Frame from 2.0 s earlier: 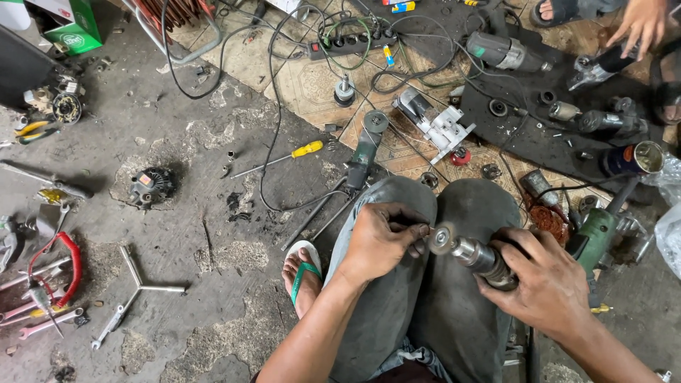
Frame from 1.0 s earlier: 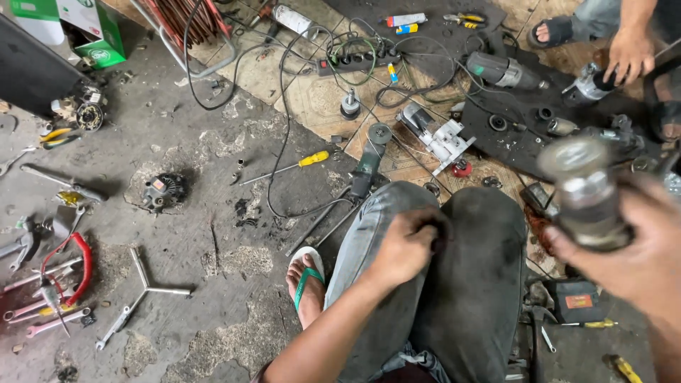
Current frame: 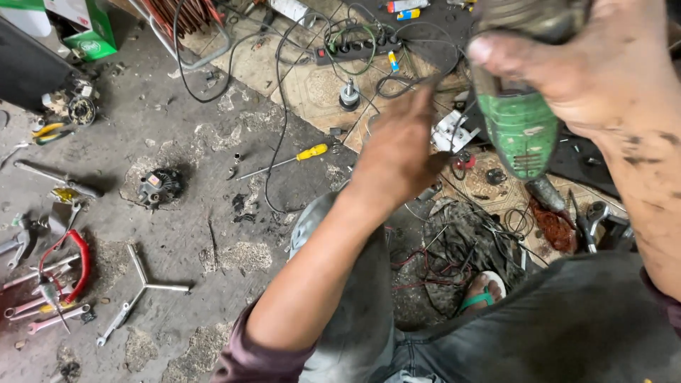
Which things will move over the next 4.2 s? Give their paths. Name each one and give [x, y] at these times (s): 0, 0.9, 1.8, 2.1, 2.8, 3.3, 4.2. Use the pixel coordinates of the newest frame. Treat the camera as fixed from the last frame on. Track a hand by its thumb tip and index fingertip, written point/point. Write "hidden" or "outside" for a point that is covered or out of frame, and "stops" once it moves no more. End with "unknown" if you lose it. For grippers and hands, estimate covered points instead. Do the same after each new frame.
green electric drill with wire wheel: [521, 90] [326, 186] [307, 167] stops
round black solenoid cap: [495, 176] [495, 176] [495, 176] [495, 176] [487, 177] [531, 150] [610, 189]
left hand: [457, 172]/[452, 96] [370, 230]/[356, 234] [381, 218]/[374, 219] [395, 213]/[395, 213] [412, 213]/[407, 214] [416, 243]/[416, 239] [615, 216]/[616, 144]
right hand: [472, 40]/[503, 19] [279, 165]/[302, 158] [282, 133]/[312, 125] [305, 139]/[324, 127] [483, 188]/[488, 171] [524, 167]/[523, 149] [678, 203]/[592, 166]

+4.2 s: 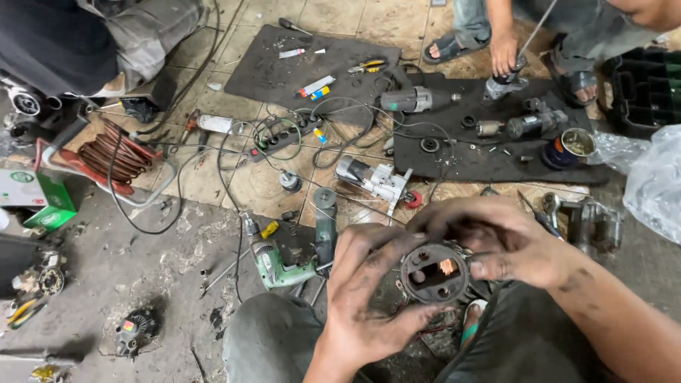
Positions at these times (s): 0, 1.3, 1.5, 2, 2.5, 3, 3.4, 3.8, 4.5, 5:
round black solenoid cap: [434, 273] [454, 285] [448, 276] [452, 279] [445, 276] [419, 273] [443, 261] [458, 257] [445, 257] [477, 251]
small copper contact bolt: [448, 266] [469, 294] [461, 282] [465, 285] [456, 282] [422, 267] [450, 264] [474, 261] [458, 257] [490, 256]
left hand: [447, 295]/[421, 235] [452, 308]/[427, 279] [433, 300]/[421, 278] [415, 312]/[439, 287] [428, 299]/[416, 270] [438, 298]/[414, 233] [456, 257]/[441, 242] [449, 234]/[468, 252] [438, 229]/[448, 237] [471, 227]/[480, 236]
right hand: [481, 276]/[432, 241] [481, 277]/[492, 260] [467, 262]/[480, 257] [464, 266]/[473, 256] [454, 265]/[472, 259] [448, 279]/[445, 254] [485, 280]/[481, 261] [582, 337]/[581, 331] [585, 361]/[587, 354] outside/[680, 381]

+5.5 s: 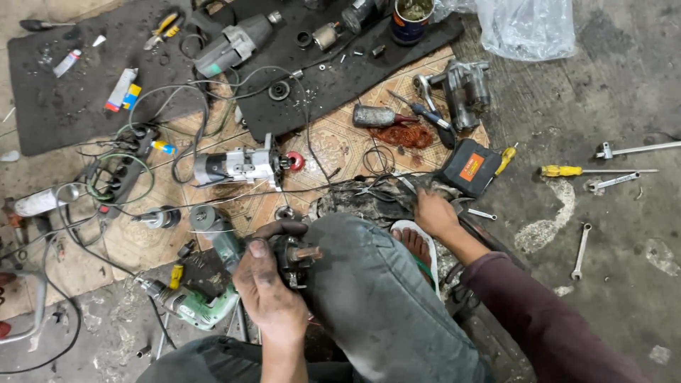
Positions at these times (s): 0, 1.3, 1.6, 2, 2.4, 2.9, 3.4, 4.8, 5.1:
round black solenoid cap: [287, 261] [241, 304] [288, 309] [239, 359] outside [159, 356] [187, 310] [238, 351] [216, 379]
Y-shaped socket wrench: hidden hidden hidden outside outside outside outside [411, 290] [385, 309]
small copper contact bolt: [308, 253] [258, 300] [311, 303] hidden hidden hidden hidden [251, 342] [232, 370]
silver open-end wrench: [410, 186] [417, 198] [398, 221] stops
left hand: [253, 259]/[298, 235] [188, 307]/[245, 276] [245, 305]/[286, 275] [192, 371]/[213, 332] outside outside outside [203, 344]/[240, 329] outside/[228, 342]
right hand: [420, 208]/[416, 191] [430, 231]/[434, 218] [338, 299]/[331, 278] [255, 360]/[252, 341] outside [159, 366]/[145, 358] [192, 322]/[179, 310] [419, 267]/[418, 267] [387, 287]/[386, 283]

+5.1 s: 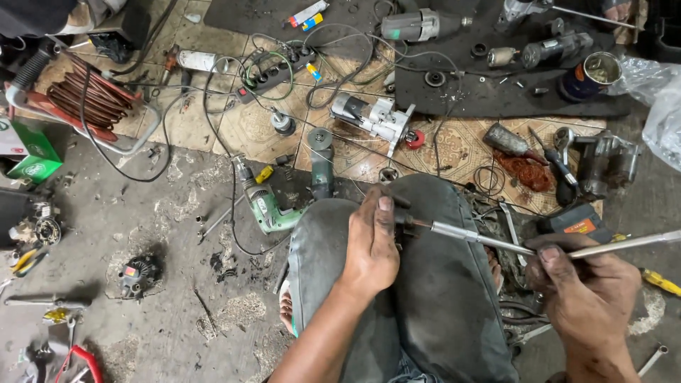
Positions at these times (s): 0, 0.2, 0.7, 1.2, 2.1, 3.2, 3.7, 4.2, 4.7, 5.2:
round black solenoid cap: [400, 223] [409, 222] [409, 235] [401, 239] [417, 243] [397, 216] [398, 214] [401, 216] [396, 210] [410, 234]
Y-shaped socket wrench: [553, 255] [545, 253] [548, 247] [603, 264] [545, 241] [508, 143] [507, 162] [535, 175] [520, 162] [515, 178]
small copper contact bolt: [420, 223] [421, 226] [423, 231] [425, 237] hidden hidden hidden hidden hidden [419, 224]
left hand: [381, 199]/[407, 207] [392, 209]/[412, 218] [402, 236]/[413, 213] [378, 223]/[404, 217] [412, 236]/[415, 232] [379, 200]/[394, 188] [384, 209]/[398, 196] [379, 202]/[409, 199] [373, 208]/[377, 191] [440, 245]/[384, 214]
right hand: [544, 248]/[538, 246] [536, 247]/[532, 244] [545, 241]/[542, 250] [637, 231]/[609, 283] [517, 224]/[535, 226] [486, 138]/[493, 136] [544, 158]/[493, 127] [523, 146]/[512, 136] [565, 169]/[518, 165] [510, 159]/[517, 160]

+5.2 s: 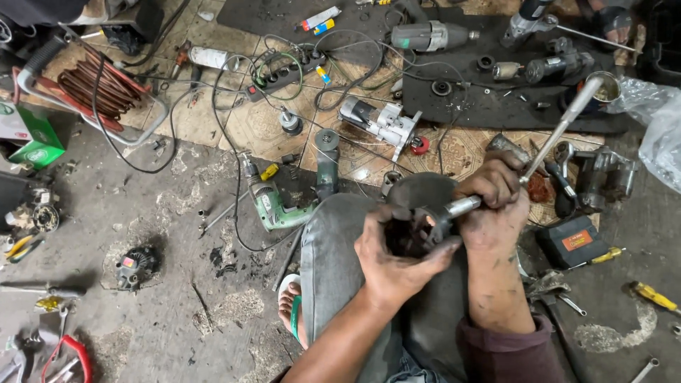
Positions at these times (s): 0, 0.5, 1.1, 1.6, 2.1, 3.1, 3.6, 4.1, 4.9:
round black solenoid cap: [420, 231] [410, 200] [389, 187] [409, 201] [413, 202] [450, 238] [414, 220] [412, 214] [403, 218]
Y-shaped socket wrench: [524, 181] [558, 185] [522, 136] [549, 151] [535, 125] [475, 149] [508, 160] [549, 164] [553, 178]
small copper contact bolt: [430, 221] hidden hidden hidden hidden [448, 226] hidden hidden hidden
left hand: [450, 242]/[396, 211] [403, 201]/[403, 193] [381, 191]/[386, 192] [404, 203]/[394, 198] [431, 215]/[402, 195] [509, 255]/[412, 227] [438, 239]/[387, 219] [399, 215]/[395, 206] [379, 199]/[406, 210]
right hand: [518, 164]/[523, 165] [531, 160]/[531, 151] [561, 160]/[506, 97] [531, 132]/[523, 129] [513, 145]/[528, 122] [496, 142]/[482, 165] [549, 141]/[501, 161] [534, 139]/[522, 117] [554, 131]/[529, 174]

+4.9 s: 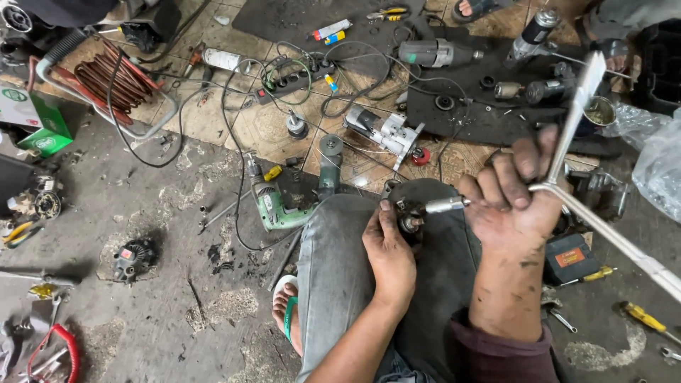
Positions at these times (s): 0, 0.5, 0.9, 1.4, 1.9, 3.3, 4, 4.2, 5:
round black solenoid cap: [405, 219] [411, 224] [435, 202] [491, 259] [445, 272] [449, 274] [437, 254] [422, 236] [396, 197]
Y-shaped socket wrench: [550, 185] [600, 245] [514, 319] hidden hidden hidden hidden hidden hidden
small copper contact bolt: hidden [432, 214] [458, 202] [501, 251] [459, 264] [463, 266] [449, 246] [433, 227] [417, 197]
left hand: [383, 199]/[408, 212] [386, 209]/[399, 224] [423, 211]/[425, 197] [523, 294]/[491, 237] [482, 303]/[407, 276] [479, 309]/[404, 277] [466, 288]/[403, 248] [450, 263]/[394, 222] [388, 204]/[372, 189]
right hand: [552, 142]/[528, 180] [617, 242]/[593, 238] [505, 335]/[514, 338] [503, 242]/[479, 222] [454, 234]/[447, 220] [493, 240]/[441, 221] [464, 244]/[447, 212] [449, 223]/[435, 202] [413, 209]/[419, 190]

